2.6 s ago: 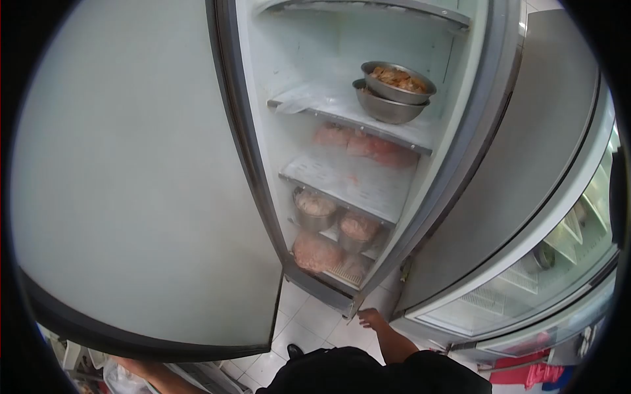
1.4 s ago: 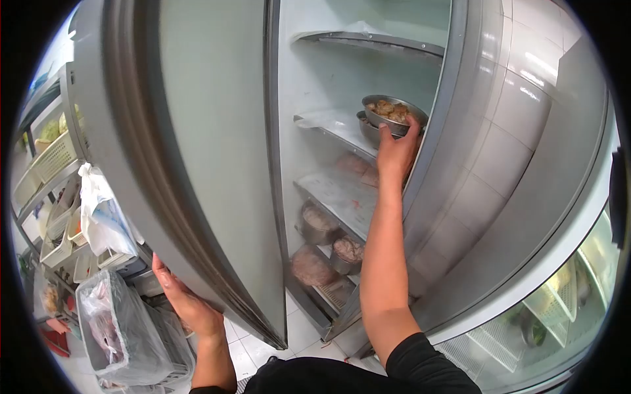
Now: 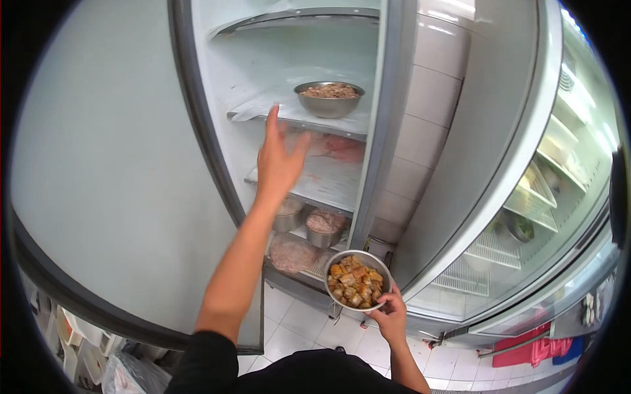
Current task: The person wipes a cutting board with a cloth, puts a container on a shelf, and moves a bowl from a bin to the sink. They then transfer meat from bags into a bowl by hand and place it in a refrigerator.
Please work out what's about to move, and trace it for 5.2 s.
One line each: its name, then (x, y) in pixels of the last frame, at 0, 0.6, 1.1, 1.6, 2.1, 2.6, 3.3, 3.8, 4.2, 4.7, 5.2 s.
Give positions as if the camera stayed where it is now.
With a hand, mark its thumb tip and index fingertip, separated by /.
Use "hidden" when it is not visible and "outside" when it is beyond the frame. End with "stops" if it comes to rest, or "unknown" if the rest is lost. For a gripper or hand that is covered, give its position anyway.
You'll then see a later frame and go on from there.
steel bowl of orange-brown food chunks: (357, 281) (438, 329) (486, 374) outside hidden hidden hidden hidden hidden hidden hidden
steel bowl of chopped meat: (329, 98) (306, 93) (452, 288) (551, 343) hidden hidden hidden hidden hidden hidden hidden
left hand: (304, 138)/(279, 110) (294, 123)/(281, 118) (417, 308)/(418, 298) (536, 355)/(542, 344) unknown
right hand: (364, 308)/(378, 299) (432, 353)/(446, 350) outside outside unknown

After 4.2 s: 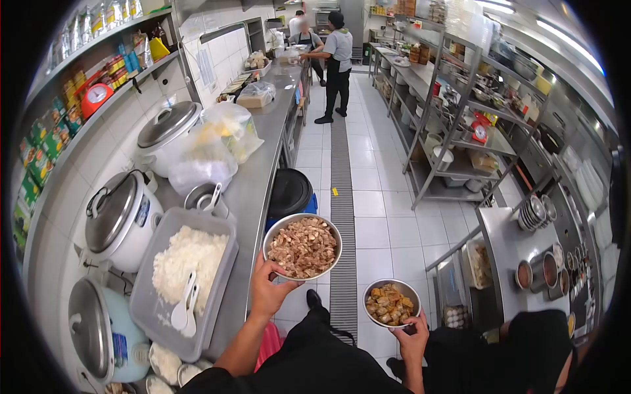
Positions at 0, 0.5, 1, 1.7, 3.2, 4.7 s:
steel bowl of orange-brown food chunks: (391, 303) (296, 111) (282, 90) (246, 80) hidden hidden
steel bowl of chopped meat: (303, 247) (261, 153) (243, 146) (273, 120) (541, 209) hidden
left hand: (300, 279)/(284, 273) (262, 174)/(249, 170) (254, 158)/(243, 155) (277, 130)/(268, 127) (530, 211)/(531, 203) (506, 315)/(505, 316)
right hand: (392, 327)/(405, 321) (340, 181)/(348, 175) (287, 119)/(291, 116) (333, 166)/(334, 168) (365, 300)/(363, 301) (387, 281)/(383, 280)

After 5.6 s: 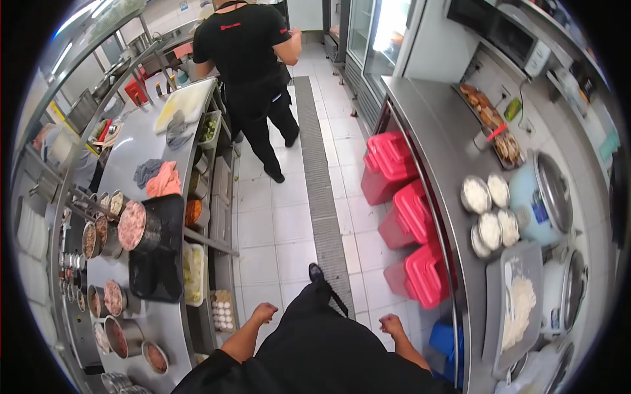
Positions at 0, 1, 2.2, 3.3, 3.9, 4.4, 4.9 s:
grey refrigerator door: (306, 15) (306, 15) (306, 15) (306, 15) outside outside outside
left hand: (277, 306)/(274, 308) (252, 171)/(252, 175) (251, 69)/(250, 72) outside outside outside outside
right hand: (379, 317)/(381, 318) (349, 155)/(352, 159) (309, 77)/(310, 79) (303, 37)/(303, 38) (319, 14)/(320, 15) outside (299, 2)/(305, 1)

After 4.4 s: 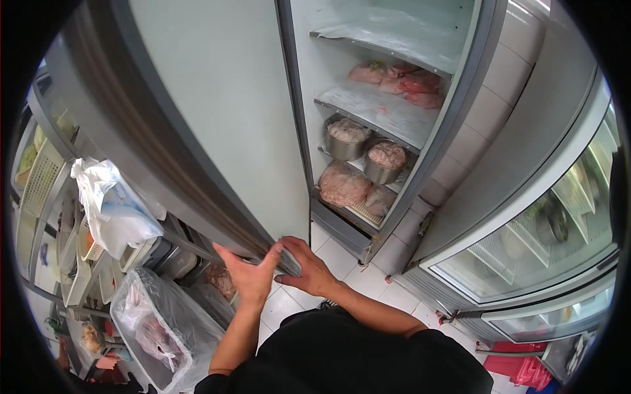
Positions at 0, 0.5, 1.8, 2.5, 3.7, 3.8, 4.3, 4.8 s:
grey refrigerator door: (207, 118) (207, 122) (176, 145) (172, 136) (382, 126) (376, 208) stops
steel pot of raw meat: (384, 163) (384, 163) (343, 162) (347, 81) hidden hidden hidden hidden
left hand: (274, 242)/(221, 227) (274, 245)/(230, 227) (194, 228)/(177, 225) (213, 231)/(190, 230) (292, 314)/(290, 302) (288, 313)/(287, 303) (247, 311)/(248, 312) (245, 299)/(243, 301)
right hand: (280, 276)/(283, 237) (293, 278)/(296, 245) (361, 165)/(371, 163) (352, 95)/(364, 86) (399, 217)/(409, 214) (403, 208)/(408, 212) (336, 236)/(337, 239) (326, 287)/(328, 289)

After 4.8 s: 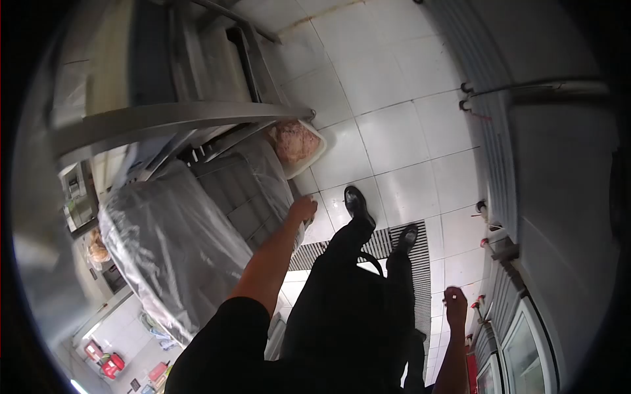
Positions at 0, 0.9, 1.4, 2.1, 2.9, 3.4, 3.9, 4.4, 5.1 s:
white plastic basket with bagged raw meat: (295, 144) (301, 149) (309, 155) (341, 169) (379, 255) (310, 365) outside (165, 375) (127, 332)
left hand: (315, 203)/(310, 199) (314, 176)/(314, 177) (344, 170)/(345, 171) (302, 170)/(296, 166) (312, 271)/(311, 272) (281, 382)/(281, 379) outside (173, 393)/(177, 393) (128, 348)/(130, 347)
right hand: (448, 289)/(448, 289) (436, 288)/(436, 290) (401, 205)/(401, 207) (382, 176)/(392, 173) (447, 229)/(449, 223) (354, 352)/(356, 346) outside/(207, 391) (148, 360)/(146, 355) (115, 324)/(114, 319)

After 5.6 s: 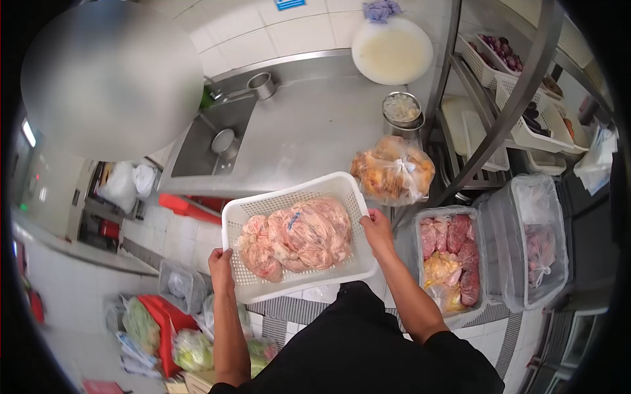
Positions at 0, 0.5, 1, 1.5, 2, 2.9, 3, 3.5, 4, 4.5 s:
white plastic basket with bagged raw meat: (296, 236) (291, 172) (301, 157) (301, 157) (301, 157) hidden hidden hidden hidden hidden
empty steel bowl: (372, 393) (372, 393) (372, 393) (372, 393) (372, 393) outside outside (349, 374) (358, 382) (358, 382)
left hand: (229, 248)/(229, 251) (239, 167)/(240, 165) (252, 121)/(255, 112) (287, 245)/(295, 244) (293, 239)/(293, 239) (345, 338)/(342, 333) (347, 341)/(345, 336) (348, 342)/(344, 337) (348, 349)/(344, 343) (351, 349)/(347, 343)
right hand: (362, 217)/(362, 212) (360, 172)/(365, 167) (289, 342)/(281, 333) (252, 334)/(250, 325) (260, 360)/(258, 350) outside/(364, 389) (361, 392)/(361, 388) (342, 371)/(342, 369) (372, 387)/(371, 390) (378, 380)/(375, 380)

